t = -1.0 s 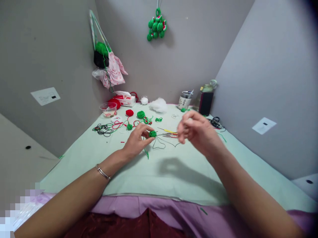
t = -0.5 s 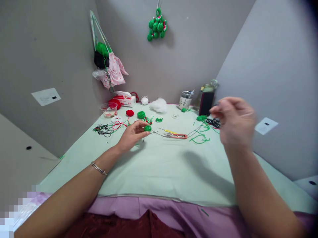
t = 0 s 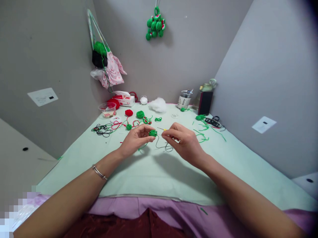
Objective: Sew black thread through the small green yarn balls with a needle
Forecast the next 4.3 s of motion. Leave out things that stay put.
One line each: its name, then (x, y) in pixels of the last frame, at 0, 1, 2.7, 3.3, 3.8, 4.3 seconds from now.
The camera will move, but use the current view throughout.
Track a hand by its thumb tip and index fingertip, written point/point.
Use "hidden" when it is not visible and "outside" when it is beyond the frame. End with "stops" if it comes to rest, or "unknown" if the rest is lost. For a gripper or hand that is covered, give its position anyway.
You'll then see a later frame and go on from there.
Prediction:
small green yarn ball: (153, 133) (155, 134) (151, 142) (149, 134) stops
needle with black thread: (164, 143) (164, 144) (186, 125) (189, 138) (179, 149) (179, 149)
orange thread snips: (174, 135) (174, 135) (174, 135) (174, 135) (174, 135) (173, 128)
left hand: (156, 138)/(155, 131) (158, 140)/(155, 133) (154, 137)/(156, 144) (150, 133)/(154, 130) (151, 132)/(152, 136) (150, 131)/(155, 133)
right hand: (165, 135)/(163, 138) (161, 136)/(161, 140) (227, 107)/(230, 108) (223, 105)/(225, 108) (180, 132)/(176, 133) (178, 128)/(174, 129)

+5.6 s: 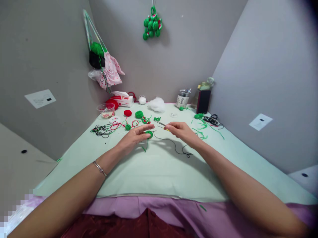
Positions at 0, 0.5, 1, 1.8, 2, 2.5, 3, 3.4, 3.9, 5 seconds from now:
small green yarn ball: (149, 134) hidden hidden (106, 126) stops
small green yarn ball: (198, 116) (198, 116) (198, 116) (198, 116) (198, 116) (198, 116) (198, 116) (198, 116) (198, 116) (144, 133)
small green yarn ball: (201, 116) (201, 116) (201, 116) (201, 116) (201, 116) (201, 116) (201, 116) (201, 116) (201, 116) (141, 130)
needle with black thread: (176, 147) (177, 147) (176, 144) (178, 120) (177, 119) (176, 121) (176, 124) (181, 127) (176, 134) (152, 140)
orange thread snips: (164, 126) (175, 133) stops
left hand: (152, 135)/(154, 126) (149, 138)/(151, 127) (128, 126)/(125, 117) (153, 134)/(154, 139) (144, 132)/(146, 136) (143, 136)/(140, 139) (142, 137)/(147, 135) (141, 142)/(143, 144) (147, 142)/(149, 144) (140, 127)/(141, 125)
right hand: (166, 126)/(165, 130) (187, 147)/(187, 150) (188, 149)/(188, 151) (215, 99)/(217, 100) (218, 101)/(221, 101) (219, 103)/(223, 105) (220, 106)/(222, 107) (226, 107)/(230, 108) (196, 107)/(197, 108) (150, 123)/(151, 125)

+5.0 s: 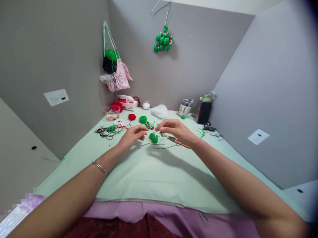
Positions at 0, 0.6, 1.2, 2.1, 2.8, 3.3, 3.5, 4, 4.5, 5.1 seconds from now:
small green yarn ball: (155, 139) (159, 142) (155, 131) (160, 137) (161, 138) (161, 136) (160, 135) (162, 145) stops
needle with black thread: (168, 147) (171, 151) (176, 156) (174, 159) stops
left hand: (148, 132)/(148, 131) (155, 141)/(161, 141) (156, 133)/(155, 127) (159, 138)/(158, 133) (149, 123)/(146, 130) (161, 141)/(162, 136) (160, 139)/(160, 133) (164, 150)/(162, 144) (165, 149)/(161, 142) (166, 152)/(161, 145)
right hand: (161, 130)/(160, 132) (165, 165)/(167, 166) (170, 141)/(168, 144) (164, 146)/(162, 147) (165, 143)/(165, 146) (166, 143)/(163, 143) (167, 144)/(161, 142) (164, 147)/(166, 150) (165, 148)/(163, 149) (164, 149)/(159, 145)

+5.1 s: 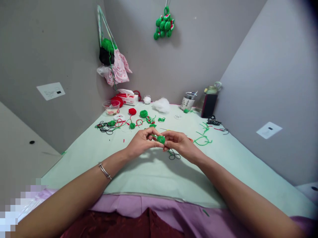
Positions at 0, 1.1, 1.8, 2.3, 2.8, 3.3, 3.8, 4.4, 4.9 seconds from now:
small green yarn ball: (161, 139) (160, 140) (157, 140) (157, 140) (158, 140) (159, 142) (163, 135) (153, 145) (161, 143)
needle with black thread: (173, 154) (170, 139) (188, 128) (173, 140) (172, 144) (162, 142) (155, 140) (165, 143) (160, 145)
left hand: (164, 146)/(160, 140) (164, 142)/(160, 143) (159, 138)/(155, 144) (160, 135)/(159, 145) (161, 136)/(158, 146) (161, 135)/(159, 149) (155, 133)/(153, 131) (159, 139)/(158, 143) (159, 137)/(159, 140)
right hand: (163, 143)/(158, 139) (192, 112)/(193, 118) (225, 107)/(231, 117) (173, 129)/(171, 128) (167, 133)/(164, 135) (160, 147)/(156, 139) (163, 139)/(164, 136) (163, 140)/(160, 136) (162, 138)/(161, 142)

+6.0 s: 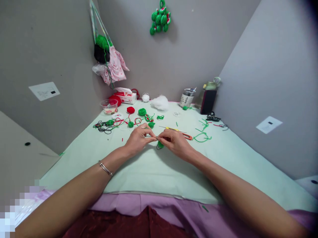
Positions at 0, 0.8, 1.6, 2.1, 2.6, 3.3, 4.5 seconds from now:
small green yarn ball: (160, 144) (162, 144) (162, 143) (161, 146) (160, 147) (161, 144) (126, 113)
needle with black thread: (158, 143) (158, 140) (159, 141) (159, 143) (158, 143) (159, 142) (172, 113)
left hand: (157, 138)/(156, 139) (154, 132)/(149, 130) (155, 132)/(155, 136) (157, 139)/(158, 140) (157, 142)/(153, 142) (158, 142)/(155, 131) (131, 113)/(126, 112)
right hand: (160, 139)/(158, 143) (164, 139)/(163, 145) (162, 137)/(161, 142) (161, 139)/(160, 144) (159, 141)/(158, 145) (161, 139)/(160, 144) (210, 109)/(211, 109)

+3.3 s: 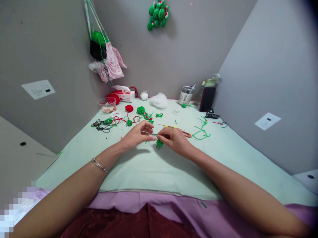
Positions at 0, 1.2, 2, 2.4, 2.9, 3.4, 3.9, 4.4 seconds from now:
small green yarn ball: (160, 142) (124, 111) (153, 131) (163, 127) (160, 134) (160, 134) (160, 135) (159, 127)
needle with black thread: (158, 140) (171, 111) (160, 129) (167, 132) (165, 134) stops
left hand: (157, 140)/(153, 129) (129, 111)/(123, 110) (158, 135)/(154, 128) (139, 114)/(141, 117) (157, 131)/(154, 126) (162, 140)/(161, 121) (148, 118)/(147, 127) (148, 118)/(145, 127)
right hand: (160, 137)/(158, 141) (209, 106)/(210, 106) (161, 128)/(163, 133) (168, 122)/(171, 128) (165, 126)/(168, 131) stops

